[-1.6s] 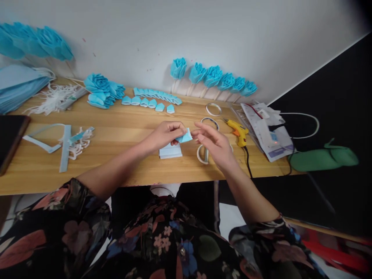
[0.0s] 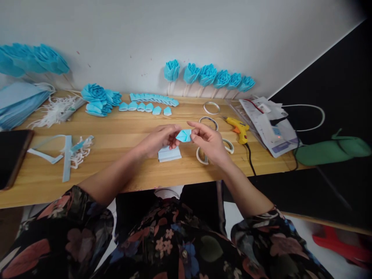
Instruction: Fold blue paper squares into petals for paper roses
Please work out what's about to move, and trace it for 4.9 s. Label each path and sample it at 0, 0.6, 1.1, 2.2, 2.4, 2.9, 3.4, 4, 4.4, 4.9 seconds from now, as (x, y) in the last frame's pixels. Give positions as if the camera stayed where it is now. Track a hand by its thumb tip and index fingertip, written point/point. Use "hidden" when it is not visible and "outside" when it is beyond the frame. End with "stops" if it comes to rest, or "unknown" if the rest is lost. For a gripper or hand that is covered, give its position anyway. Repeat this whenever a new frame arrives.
folded blue paper square: (184, 136) (181, 130) (180, 127) (181, 126) (181, 126) (162, 101) (181, 120) (170, 118) (171, 120) (175, 123)
white-handled scissors: (203, 151) (203, 151) (203, 151) (203, 151) (203, 151) (203, 151) (203, 151) (203, 151) (203, 151) (212, 146)
left hand: (181, 128)/(180, 138) (181, 132)/(175, 136) (182, 130)/(176, 134) (182, 130)/(176, 135) (181, 129)/(176, 134) (165, 104)/(160, 113) (184, 125)/(176, 136) (171, 121)/(166, 128) (172, 122)/(168, 129) (175, 126)/(169, 133)
right hand: (190, 136)/(186, 123) (207, 124)/(203, 116) (207, 133)/(202, 133) (209, 130)/(209, 133) (223, 121)/(225, 124) (179, 138)/(178, 138) unknown

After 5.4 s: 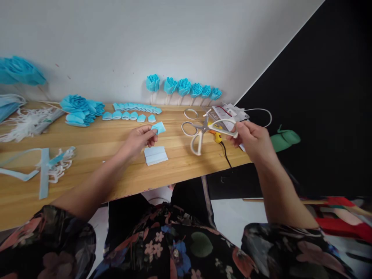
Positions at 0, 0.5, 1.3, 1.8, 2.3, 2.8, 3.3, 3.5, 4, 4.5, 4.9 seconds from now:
folded blue paper square: (159, 129) (159, 130) (161, 131) (161, 130) (164, 134) stops
white-handled scissors: (209, 131) (185, 149) stops
small white tape strip: (208, 112) (201, 122) (193, 134) (194, 132) (178, 131) (166, 140) stops
left hand: (160, 130)/(155, 136) (161, 132)/(156, 137) (162, 134)/(157, 139) (163, 134)/(157, 140) (164, 135)/(159, 142) (164, 138)/(159, 145) (165, 139)/(159, 146) (167, 140)/(161, 145) (164, 141)/(160, 143) (163, 137)/(158, 141) (164, 135)/(161, 138)
right hand: (229, 125)/(228, 134) (209, 135)/(209, 143) (195, 130)/(195, 135) (197, 131)/(197, 133) (179, 131)/(180, 133) (168, 139)/(171, 141) (167, 138)/(169, 140) (167, 138)/(169, 140) (170, 128)/(171, 126) (167, 135)/(163, 127) (174, 133)/(168, 124)

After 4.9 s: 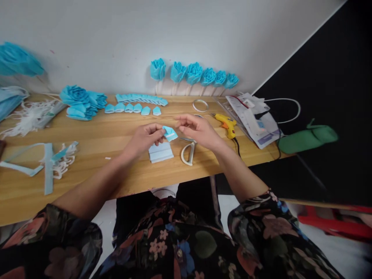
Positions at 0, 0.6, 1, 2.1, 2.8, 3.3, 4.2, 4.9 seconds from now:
folded blue paper square: (170, 133) (167, 133) (168, 134) (167, 132) (161, 118) (126, 100) (161, 121) (161, 121)
left hand: (169, 131)/(166, 134) (169, 132)/(165, 135) (169, 132)/(165, 135) (166, 128)/(163, 132) (154, 115)/(151, 122) (121, 94)/(119, 104) (145, 113)/(146, 123) (93, 152)/(98, 144)
right hand: (181, 128)/(175, 119) (203, 129)/(197, 130) (197, 130)/(197, 133) (187, 121)/(185, 127) (188, 123)/(182, 121) (160, 131)/(153, 125) (184, 163)/(181, 150) (192, 154)/(201, 135)

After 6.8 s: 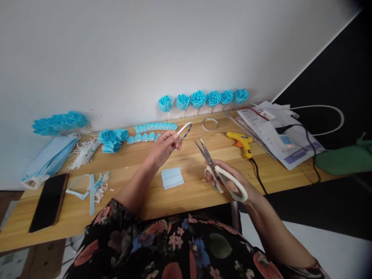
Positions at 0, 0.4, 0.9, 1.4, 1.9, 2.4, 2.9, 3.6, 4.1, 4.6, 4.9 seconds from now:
white-handled scissors: (216, 172) (205, 167) (203, 162) (205, 166) (211, 174) (207, 169) (208, 167) (214, 171) (217, 173) (229, 167) (222, 171)
thin white tape roll: (184, 132) (184, 134) (193, 141) (194, 143) (187, 137) (192, 143) (193, 143) (195, 143) (192, 144) (195, 147) (194, 148)
left hand: (179, 132)/(176, 140) (176, 130)/(177, 144) (188, 145)/(186, 155) (189, 148)/(190, 151) (181, 137)/(179, 150) (184, 143)/(186, 157) unknown
right hand: (225, 185)/(205, 164) (216, 174)/(194, 164) (210, 159)/(192, 159) (205, 169)/(192, 165) (219, 177)/(202, 171) (213, 169)/(195, 166) (213, 163)/(195, 163) (213, 170)/(201, 167) (209, 180)/(205, 166) (235, 163)/(219, 161) (235, 171)/(215, 168)

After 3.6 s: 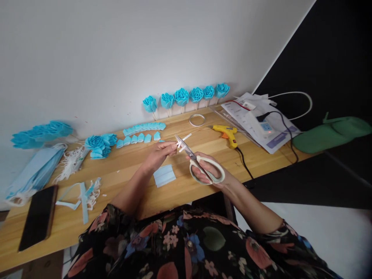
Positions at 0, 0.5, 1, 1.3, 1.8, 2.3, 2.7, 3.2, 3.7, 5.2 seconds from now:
folded blue paper square: (160, 141) (160, 141) (160, 141) (160, 141) (160, 141) (160, 141) (159, 144) (156, 149) (160, 153) (163, 153)
white-handled scissors: (198, 162) (202, 164) (213, 158) (206, 162) (204, 160) (199, 170) stops
left hand: (177, 144)/(176, 154) (181, 146)/(183, 150) (187, 146)/(191, 140) (189, 143)/(191, 149) (151, 135)/(155, 140) (147, 143)/(152, 146) (150, 143)/(153, 143) (162, 151)/(159, 155) (159, 148)/(162, 152) (162, 150)/(163, 155)
right hand: (198, 161)/(188, 161) (196, 172)/(192, 160) (219, 154)/(205, 153) (218, 160)/(201, 160) (210, 153)/(209, 157) (168, 139)/(170, 141) (163, 141)/(164, 142) (159, 142)/(161, 141) (161, 146)/(159, 140) (193, 145)/(192, 147)

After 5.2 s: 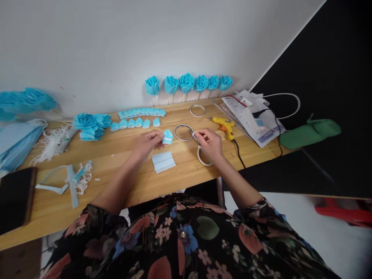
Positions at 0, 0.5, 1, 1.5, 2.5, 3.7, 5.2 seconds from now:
folded blue paper square: (167, 137) (170, 144) (170, 144) (169, 143) (167, 136) (160, 138) (164, 135)
left hand: (165, 135)/(165, 140) (170, 140)/(168, 145) (170, 140)/(169, 144) (170, 139)/(170, 138) (164, 134)/(166, 126) (160, 130)/(160, 137) (162, 136)/(161, 139)
right hand: (196, 133)/(193, 135) (179, 140)/(173, 140) (179, 142)/(173, 142) (178, 141)/(172, 142) (175, 136)/(172, 125) (163, 137)/(157, 125) (167, 135)/(162, 125)

